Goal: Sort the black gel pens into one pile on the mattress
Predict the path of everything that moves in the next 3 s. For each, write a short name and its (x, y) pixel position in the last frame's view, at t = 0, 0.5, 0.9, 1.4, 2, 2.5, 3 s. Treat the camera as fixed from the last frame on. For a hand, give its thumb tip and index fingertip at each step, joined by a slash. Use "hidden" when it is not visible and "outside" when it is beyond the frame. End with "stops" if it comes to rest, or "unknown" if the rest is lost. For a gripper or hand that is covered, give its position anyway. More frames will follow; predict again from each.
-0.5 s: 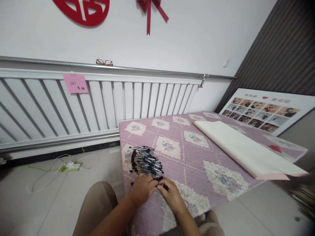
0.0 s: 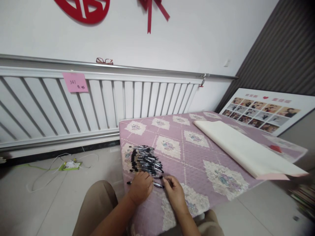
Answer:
small bunch of black gel pens: (154, 183) (155, 182) (152, 181) (153, 179) (152, 172) (152, 171) (147, 170)
black gel pen: hidden hidden hidden (158, 182) (160, 173) (157, 178) (157, 178)
left hand: (151, 182)/(151, 182) (151, 182)/(152, 179) (144, 181)/(146, 180) (142, 178)/(145, 180) (144, 172)/(146, 173) (144, 173)/(148, 173) (133, 152)/(131, 148)
right hand: (164, 178)/(163, 180) (165, 179)/(162, 178) (160, 184)/(161, 179) (162, 185)/(157, 181) (161, 176)/(157, 172) (165, 170)/(163, 169) (164, 169)/(163, 169)

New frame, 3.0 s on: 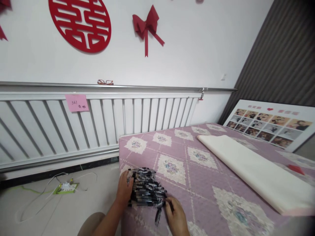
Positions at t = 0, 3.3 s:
right hand: (166, 201)/(164, 201) (173, 200)/(171, 200)

